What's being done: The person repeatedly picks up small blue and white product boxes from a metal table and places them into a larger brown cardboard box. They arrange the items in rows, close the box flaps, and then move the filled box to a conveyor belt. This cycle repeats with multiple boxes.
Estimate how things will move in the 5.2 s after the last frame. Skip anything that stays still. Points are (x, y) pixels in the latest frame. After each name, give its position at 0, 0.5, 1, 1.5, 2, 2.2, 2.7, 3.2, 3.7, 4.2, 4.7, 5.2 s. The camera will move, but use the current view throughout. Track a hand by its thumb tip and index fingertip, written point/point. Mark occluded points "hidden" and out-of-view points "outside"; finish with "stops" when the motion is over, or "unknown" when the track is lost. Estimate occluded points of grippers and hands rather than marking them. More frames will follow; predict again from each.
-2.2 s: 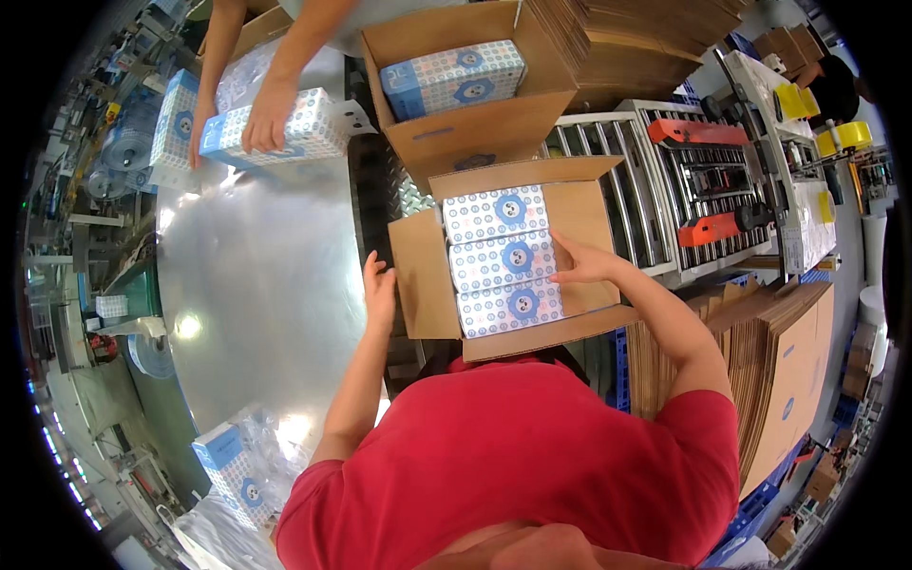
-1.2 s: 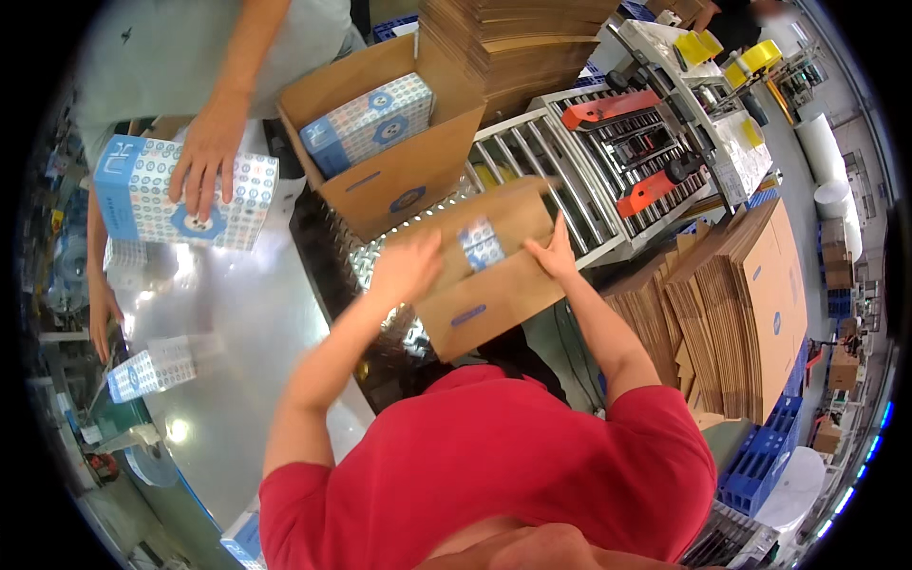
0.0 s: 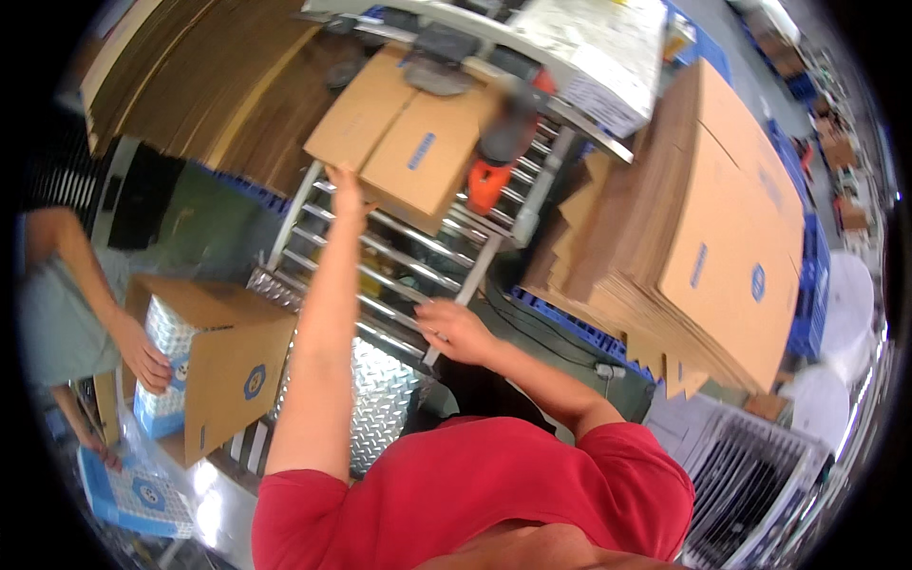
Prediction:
brown cardboard box: (406, 135) (434, 136) hidden hidden hidden hidden hidden hidden hidden hidden hidden hidden
brown cardboard box: (734, 235) (737, 251) (528, 400) (315, 521) (282, 565) (302, 542) (292, 519) (353, 410) (315, 476) (314, 453) (308, 471) (308, 471)
left hand: (347, 162)/(337, 167) (451, 402)/(454, 391) (365, 477)/(364, 457) (307, 560)/(292, 551) outside (335, 565)/(314, 544) (267, 525)/(235, 521) (327, 507)/(316, 488) (356, 495)/(331, 473) (313, 488)/(313, 487) (249, 565)/(231, 569) outside
right hand: (431, 334)/(423, 323) (683, 314)/(700, 289) (487, 493)/(509, 482) (307, 504)/(258, 511) (372, 560)/(368, 543) (347, 567)/(317, 569) (237, 487)/(253, 454) (451, 301)/(430, 301) (358, 421)/(318, 384) (341, 409)/(321, 391) (265, 493)/(234, 492) outside

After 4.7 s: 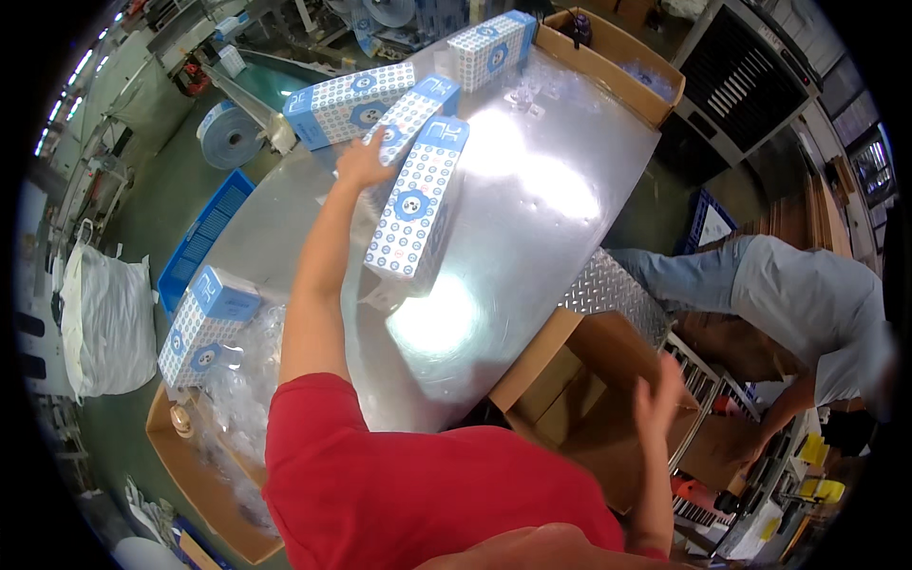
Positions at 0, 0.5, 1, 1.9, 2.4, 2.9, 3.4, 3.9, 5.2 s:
blue and white product box: (418, 199) (481, 291) (604, 339) (600, 399) (568, 404) (574, 399) (574, 399) hidden hidden
blue and white product box: (410, 120) (402, 268) (490, 296) (566, 432) (558, 430) (558, 430) (558, 430) (558, 430) hidden
blue and white product box: (346, 104) (346, 104) (346, 104) (346, 104) (346, 104) (423, 151) (510, 328) (580, 418) (576, 382)
blue and white product box: hidden (249, 74) (249, 74) (249, 74) (356, 103) (407, 122) (400, 306) (380, 326) (565, 438)
left hand: (391, 172)/(381, 126) (344, 324)/(363, 268) (434, 275)/(470, 246) (538, 438)/(536, 424) (393, 118)/(393, 80) (475, 137)/(471, 106) (421, 248)/(423, 206) (429, 331)/(452, 279) (520, 404)/(523, 391)
right hand: (643, 383)/(663, 356) (442, 354)/(394, 337) (651, 430)/(701, 366) (601, 415)/(598, 379) (554, 411)/(554, 389) (530, 385)/(530, 355) (538, 333)/(494, 305) (613, 440)/(647, 389) (582, 383)/(577, 354)

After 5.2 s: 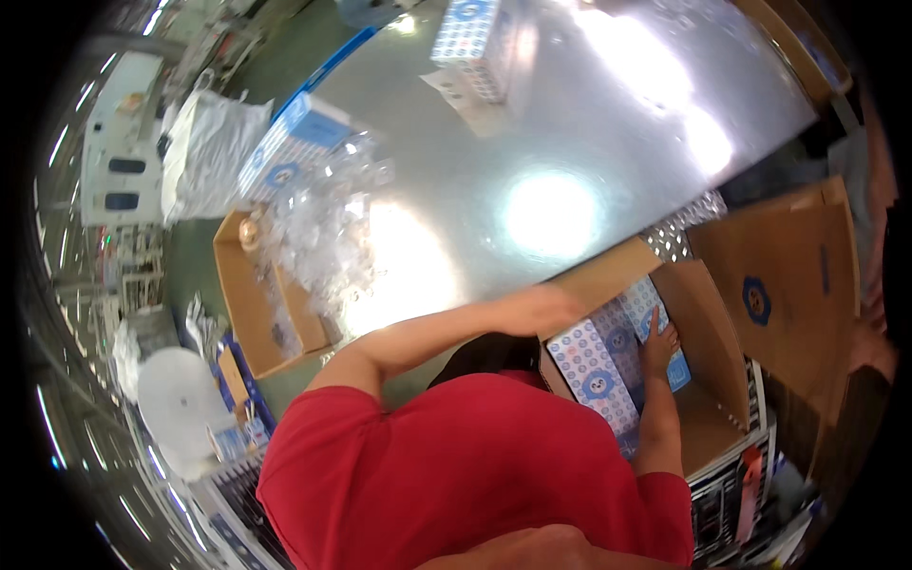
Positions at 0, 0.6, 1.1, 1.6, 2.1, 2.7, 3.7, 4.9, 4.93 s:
blue and white product box: (644, 335) (662, 348) (655, 341) stops
blue and white product box: (477, 43) (477, 43) (477, 43) (477, 43) (477, 43) (477, 43) (477, 43) (490, 11) (488, 11)
small clear plastic hooks: hidden hidden (398, 169) (458, 177) (470, 235) (544, 280) (619, 287) hidden hidden
left hand: (565, 320)/(577, 309) (410, 159)/(402, 140) (402, 178)/(402, 174) (463, 193)/(464, 180) (425, 235)/(423, 220) (430, 243)/(432, 230) (425, 234)/(425, 217) (461, 35)/outside (466, 37)/outside
right hand: (650, 340)/(658, 305) (655, 370)/(669, 348) (648, 345)/(654, 325) (652, 352)/(658, 334) (484, 254)/(463, 212) (537, 280)/(541, 281) (613, 283)/(620, 278) (654, 367)/(658, 363) (654, 366)/(660, 361)

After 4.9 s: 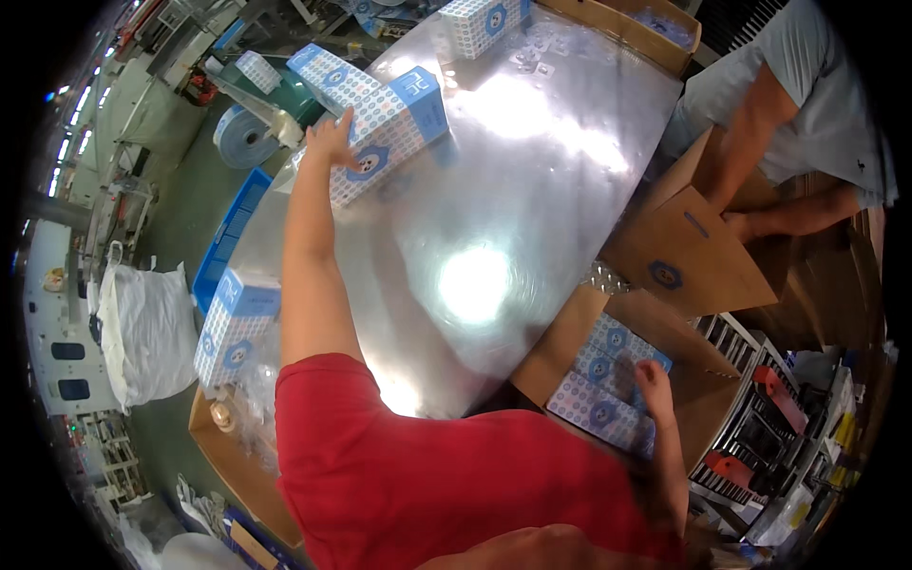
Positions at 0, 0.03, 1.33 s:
blue and white product box: (382, 134) (380, 135) (555, 418)
blue and white product box: (331, 78) (331, 78) (530, 280)
left hand: (357, 162)/(351, 106) (362, 162)/(358, 108) (501, 262)/(532, 206)
right hand: (635, 374)/(636, 369) (634, 373)/(637, 367) (552, 392)/(536, 357)

